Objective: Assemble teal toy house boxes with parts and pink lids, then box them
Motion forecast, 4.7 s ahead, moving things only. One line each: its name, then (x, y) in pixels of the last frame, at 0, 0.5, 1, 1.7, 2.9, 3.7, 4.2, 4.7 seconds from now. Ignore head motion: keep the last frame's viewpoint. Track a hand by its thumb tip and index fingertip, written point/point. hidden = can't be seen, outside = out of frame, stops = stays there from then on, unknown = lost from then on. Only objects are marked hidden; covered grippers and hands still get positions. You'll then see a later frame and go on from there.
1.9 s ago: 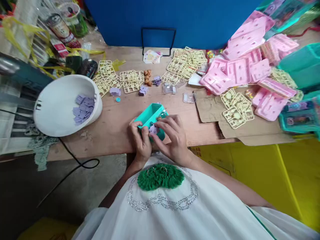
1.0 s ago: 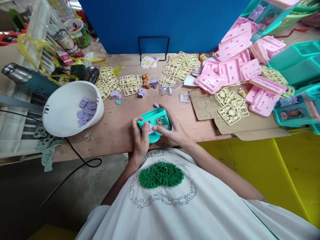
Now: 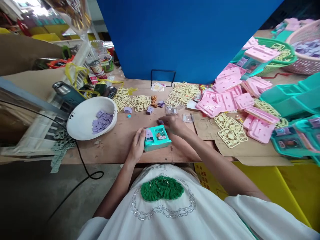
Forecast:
small round teal piece: (129, 116) (136, 119) (147, 123) (160, 131) hidden hidden hidden hidden
left hand: (143, 129)/(146, 129) (131, 119)/(135, 118) (146, 123)/(143, 123) (157, 149)/(145, 127) (156, 144)/(152, 128) (156, 143)/(153, 129) (156, 144)/(149, 129) unknown
right hand: (162, 123)/(160, 122) (172, 124)/(170, 121) (157, 129)/(153, 129) (161, 130)/(163, 134) (164, 138)/(166, 141) (163, 138)/(164, 144) (158, 136)/(161, 143) (161, 136)/(162, 129)

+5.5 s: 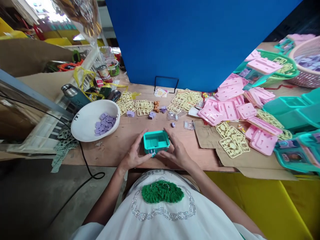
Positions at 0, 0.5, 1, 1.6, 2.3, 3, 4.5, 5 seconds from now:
cream parts frame: hidden hidden hidden (157, 121) (152, 127) (154, 121) (149, 122) (149, 123)
cream parts frame: hidden hidden hidden hidden hidden hidden (164, 118) (160, 135)
left hand: (151, 154)/(146, 130) (136, 146)/(132, 137) (136, 145)/(135, 139) (138, 131)/(139, 127) (152, 127)/(149, 121) (152, 120)/(149, 118) (149, 123)/(147, 117) (153, 126)/(147, 119)
right hand: (158, 153)/(163, 129) (186, 104)/(185, 101) (174, 112)/(176, 110) (163, 121)/(162, 125) (161, 128)/(159, 134) (201, 115)/(196, 116) (169, 128)/(158, 125) (159, 130)/(157, 119)

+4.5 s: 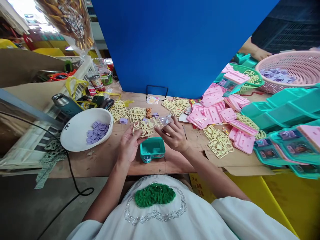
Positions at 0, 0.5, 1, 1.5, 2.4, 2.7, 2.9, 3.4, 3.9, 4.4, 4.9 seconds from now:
cream parts frame: (142, 129) (142, 130) (151, 122) (151, 122) (139, 128) (133, 129) (133, 129) (133, 130) (133, 130) (133, 127) (135, 129)
cream parts frame: (155, 124) (152, 140) (164, 109) (167, 103) hidden hidden hidden hidden hidden hidden hidden
cream parts frame: hidden hidden hidden hidden hidden hidden hidden hidden (183, 100) (169, 107) (161, 113)
left hand: (142, 129)/(140, 123) (146, 132)/(140, 125) (130, 133)/(128, 128) (136, 134)/(133, 130) (140, 128)/(139, 127) (133, 132)/(133, 129) (133, 134)/(133, 129) (133, 132)/(133, 128) (133, 132)/(133, 127) (132, 131)/(133, 126) (135, 137)/(136, 128)
right hand: (161, 133)/(150, 131) (152, 136)/(150, 125) (164, 104)/(165, 104) (158, 115)/(160, 111) (143, 124)/(146, 124) (147, 120)/(147, 120) (146, 124)/(145, 124) (179, 101)/(185, 101) (182, 94)/(188, 98) (174, 105)/(176, 108) (164, 113)/(167, 114)

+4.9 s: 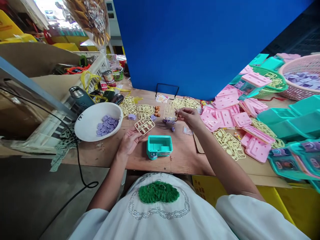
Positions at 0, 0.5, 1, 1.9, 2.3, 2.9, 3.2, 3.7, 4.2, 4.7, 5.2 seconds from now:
cream parts frame: (170, 112) (181, 105) (176, 105) hidden hidden hidden hidden hidden hidden hidden hidden
cream parts frame: (146, 111) (146, 111) (146, 111) (144, 108) (148, 104) (145, 112) stops
left hand: (144, 133)/(145, 125) (139, 128)/(141, 124) (140, 127)/(141, 124) stops
right hand: (175, 112)/(177, 114) (185, 101)/(189, 105) (179, 97)/(178, 98) (145, 108)/(146, 104) (151, 100)/(154, 104) (149, 105)/(150, 105) (166, 110)/(164, 106) (179, 108)/(179, 110) (186, 107)/(183, 106) (180, 110)/(183, 110) (183, 105)/(184, 108)

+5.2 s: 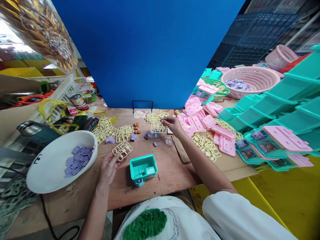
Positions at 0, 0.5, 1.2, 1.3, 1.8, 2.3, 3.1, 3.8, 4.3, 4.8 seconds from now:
cream parts frame: (122, 151) (122, 150) (123, 150) (123, 150) (123, 150) (122, 150) (123, 150) (125, 149) (157, 157) (170, 163)
cream parts frame: (158, 124) (155, 123) (165, 120) (163, 121) hidden hidden hidden hidden hidden hidden
pink lid: hidden hidden hidden hidden hidden hidden (188, 119) (167, 135) stops
cream frame of toy dishes: hidden hidden hidden hidden hidden hidden hidden (208, 154) (204, 150) (180, 161)
left hand: (121, 152)/(122, 146) (121, 152)/(122, 146) (122, 152)/(122, 145) (122, 152)/(122, 146) (122, 152)/(123, 147) (122, 152)/(122, 147) (125, 155)/(122, 148) (127, 153)/(123, 148) (153, 160)/(152, 156) (175, 164)/(173, 159)
right hand: (159, 120)/(161, 122) (159, 122)/(158, 120) (168, 116)/(166, 116) (165, 123)/(166, 121) (166, 127)/(166, 124) (157, 128)/(159, 123) (193, 120)/(188, 116) (204, 157)/(205, 154) (208, 148)/(204, 149) (180, 151)/(179, 149)

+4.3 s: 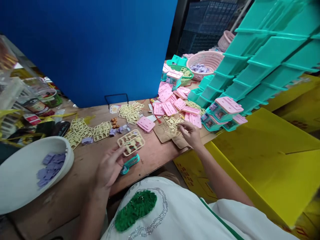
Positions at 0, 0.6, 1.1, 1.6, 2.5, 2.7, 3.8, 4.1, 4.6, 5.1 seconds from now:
cream parts frame: (131, 142) (143, 144) (131, 143) (119, 147) (120, 149) (121, 147) stops
cream frame of toy dishes: (175, 128) (152, 140) (137, 139) (126, 142) (127, 143) (128, 143) (127, 144) (126, 143) (129, 140) (130, 141)
cream parts frame: hidden hidden hidden hidden (201, 94) (197, 95) (134, 142) (133, 143) (132, 139) (132, 139)
left hand: (126, 145)/(128, 143) (146, 143)/(147, 140) (132, 145)/(130, 140) (124, 151)/(119, 144) (124, 153)/(120, 144) (125, 154)/(120, 145) (128, 149)/(126, 143) (126, 148)/(124, 142) (124, 144)/(125, 141) (121, 146)/(124, 143)
right hand: (178, 125)/(175, 128) (151, 132)/(152, 131) (186, 98)/(186, 99) unknown

